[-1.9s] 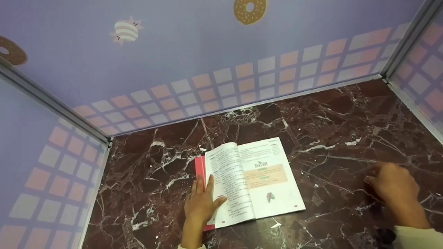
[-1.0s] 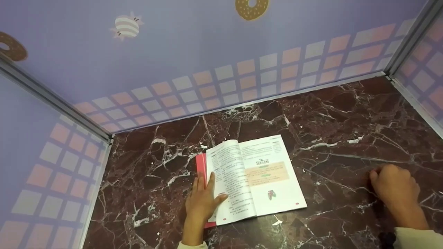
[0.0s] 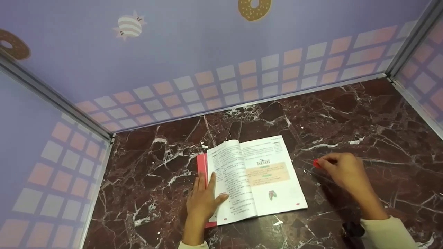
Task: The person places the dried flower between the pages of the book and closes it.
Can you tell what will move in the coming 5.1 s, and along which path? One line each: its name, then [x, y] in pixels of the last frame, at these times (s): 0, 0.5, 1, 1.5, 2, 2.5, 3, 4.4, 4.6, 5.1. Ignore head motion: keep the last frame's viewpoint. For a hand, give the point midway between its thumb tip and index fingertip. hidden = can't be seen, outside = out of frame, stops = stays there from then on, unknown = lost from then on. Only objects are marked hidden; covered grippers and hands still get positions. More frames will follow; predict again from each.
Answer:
red dried flower: [316, 164] [305, 164] [298, 166] [291, 170] [280, 173] [275, 175] [272, 176] [270, 175] stops
right hand: [315, 157] [304, 158] [296, 161] [289, 165] [279, 168] [274, 171] [270, 172] [268, 167] stops

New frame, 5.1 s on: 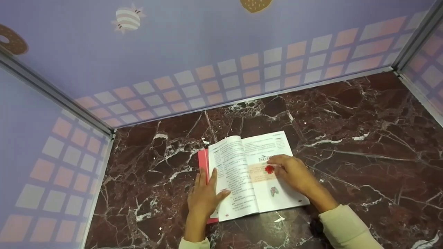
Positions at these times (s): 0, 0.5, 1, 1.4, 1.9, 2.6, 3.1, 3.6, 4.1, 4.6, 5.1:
left hand: [220, 177] [220, 177] [216, 173] [205, 171] [205, 172] [199, 171] [204, 168] [205, 167] [205, 166] [205, 165] [206, 163]
right hand: [268, 162] [241, 184] stops

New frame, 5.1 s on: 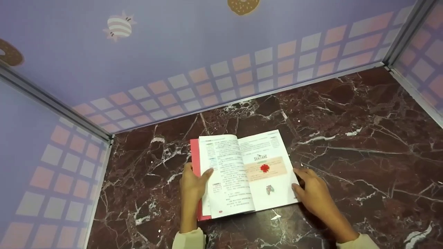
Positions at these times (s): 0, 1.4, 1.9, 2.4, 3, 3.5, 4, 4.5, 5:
red and white paperback book: [246, 174] [249, 174] [249, 173] [251, 173] [254, 171] [257, 170] [258, 169] [263, 169] [266, 169]
left hand: [202, 164] [209, 157] [210, 154] [214, 152] [220, 149] [228, 147] [233, 147] [242, 146] [251, 145]

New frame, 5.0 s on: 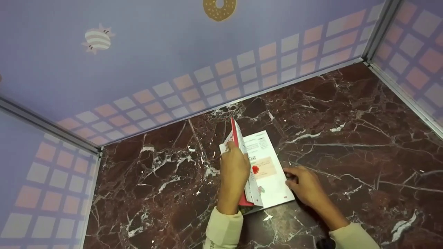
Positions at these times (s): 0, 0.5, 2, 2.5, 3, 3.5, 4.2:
left hand: [238, 148] [249, 147] [266, 148] [263, 154] stops

